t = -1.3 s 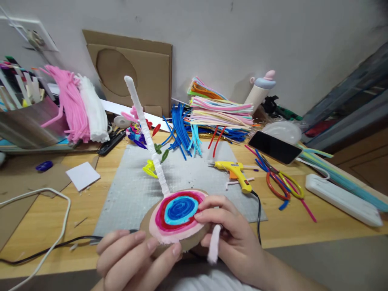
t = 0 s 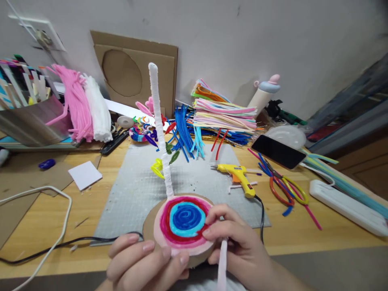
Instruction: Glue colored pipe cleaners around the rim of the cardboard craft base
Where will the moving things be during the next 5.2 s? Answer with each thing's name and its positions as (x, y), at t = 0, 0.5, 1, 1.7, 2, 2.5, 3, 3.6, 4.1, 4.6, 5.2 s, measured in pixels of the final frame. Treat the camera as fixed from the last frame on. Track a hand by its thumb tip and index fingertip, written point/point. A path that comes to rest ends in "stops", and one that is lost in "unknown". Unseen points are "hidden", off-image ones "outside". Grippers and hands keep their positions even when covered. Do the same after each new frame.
round cardboard craft base with colored spiral and white stem: (182, 224) (184, 227) (188, 197) (187, 187) stops
long pale pink pipe cleaner: (222, 260) (218, 260) (222, 209) (253, 241) (348, 132) (183, 192) (81, 246) (90, 205) (89, 206) (87, 206) (92, 203)
right hand: (209, 255)/(206, 241) (213, 258)/(211, 247) (210, 216)/(209, 203) (240, 201)/(231, 203) (349, 121)/(352, 131) (265, 183)/(255, 180) (197, 209)/(194, 207) (212, 206)/(210, 203) (196, 209)/(192, 211) (197, 208)/(194, 214) (199, 215)/(191, 215)

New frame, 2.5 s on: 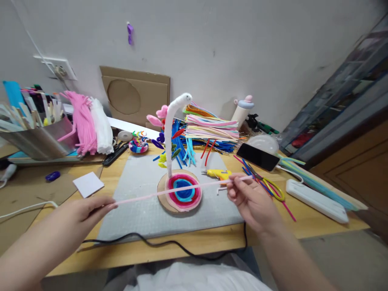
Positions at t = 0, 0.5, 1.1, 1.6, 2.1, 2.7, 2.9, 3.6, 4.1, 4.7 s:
long pale pink pipe cleaner: (176, 190) (97, 233) (102, 203) (101, 205) (99, 206) (103, 202) (104, 202) (105, 201) (98, 198) (119, 166)
left hand: (115, 203)/(116, 204) (171, 209)/(179, 203) (160, 196)/(169, 199) (165, 204)/(172, 205) (165, 204)/(173, 206) (164, 210)/(170, 212) (162, 209)/(168, 211) (162, 205)/(167, 207) (150, 193)/(151, 197) (163, 179)/(163, 177)
right hand: (235, 178)/(230, 178) (187, 203)/(185, 203) (201, 203)/(199, 201) (188, 209)/(185, 210) (190, 208)/(187, 213) (191, 213)/(184, 213) (190, 213)/(183, 213) (186, 217)/(176, 211) (187, 218)/(176, 212) (188, 220)/(176, 213)

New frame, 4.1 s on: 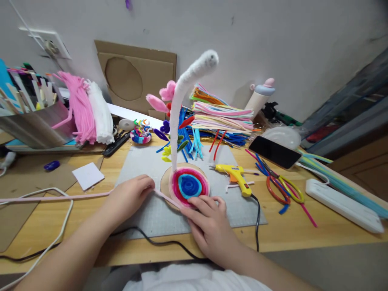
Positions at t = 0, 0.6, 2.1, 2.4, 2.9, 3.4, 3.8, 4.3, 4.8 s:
long pale pink pipe cleaner: (91, 196) (115, 158) (186, 154) (172, 176) (154, 169) (158, 170) (157, 172) (159, 176) (165, 173)
yellow hot glue gun: (236, 175) (236, 175) (236, 175) (236, 175) (236, 175) (234, 173) (273, 172) (275, 162) (249, 181)
left hand: (152, 188)/(153, 193) (166, 173)/(167, 171) (199, 142)/(201, 142) (167, 140)/(168, 139) (177, 204)/(184, 205) (152, 174)/(155, 169) (150, 173)/(150, 177) (157, 179)/(161, 176) (158, 180)/(164, 180)
right hand: (192, 218)/(180, 211) (194, 220)/(180, 212) (187, 224)/(182, 210) (189, 227)/(183, 210) (217, 211)/(201, 198) (238, 181)/(239, 171) (263, 187)/(261, 182) (251, 170)/(246, 170) (234, 187)/(228, 187)

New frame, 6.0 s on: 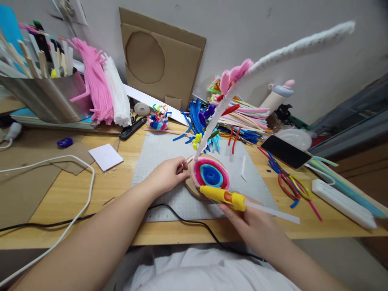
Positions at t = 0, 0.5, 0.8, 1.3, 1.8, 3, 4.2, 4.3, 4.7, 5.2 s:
long pale pink pipe cleaner: (190, 159) (190, 159) (190, 159) (190, 159) (191, 159) (182, 162) (169, 162) stops
yellow hot glue gun: (224, 197) (238, 204) (232, 201) (239, 203) (244, 208) (264, 169) stops
left hand: (191, 174)/(187, 172) (191, 174)/(187, 172) (191, 174)/(186, 172) (192, 174)/(187, 172) (192, 174)/(187, 172) (189, 173)/(181, 172) (183, 184)/(180, 182) (183, 184)/(180, 182) stops
right hand: (222, 204)/(219, 205) (234, 211)/(233, 218) (228, 207)/(223, 207) (236, 209)/(229, 209) (240, 214)/(240, 223) (252, 186)/(246, 178) (225, 205)/(214, 199) (224, 208)/(212, 200) (220, 211)/(207, 200) (220, 213)/(209, 201)

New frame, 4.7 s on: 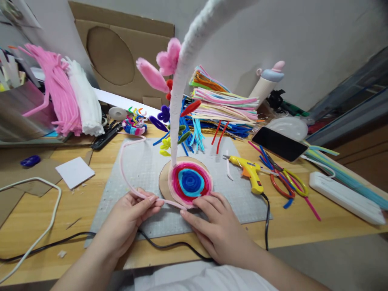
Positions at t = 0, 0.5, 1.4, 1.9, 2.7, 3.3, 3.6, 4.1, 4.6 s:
long pale pink pipe cleaner: (125, 179) (126, 180) (139, 177) (153, 175) (170, 180) (170, 176) stops
left hand: (157, 198)/(152, 198) (159, 198)/(152, 198) (168, 192)/(155, 193) (169, 184)/(161, 185) (172, 191)/(174, 190) (178, 197)/(176, 193) stops
right hand: (197, 226)/(182, 214) (198, 228)/(184, 216) (196, 226)/(182, 211) (199, 225)/(180, 212) (200, 224)/(180, 211) (202, 215)/(194, 208) (185, 211)/(184, 207) (192, 208)/(185, 207) (186, 206)/(185, 206)

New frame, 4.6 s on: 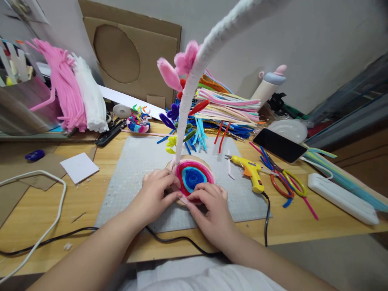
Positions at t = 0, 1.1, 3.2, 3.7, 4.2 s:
long pale pink pipe cleaner: (174, 171) (172, 179) stops
left hand: (181, 192)/(179, 189) (174, 215)/(185, 198) (178, 210)/(188, 198) stops

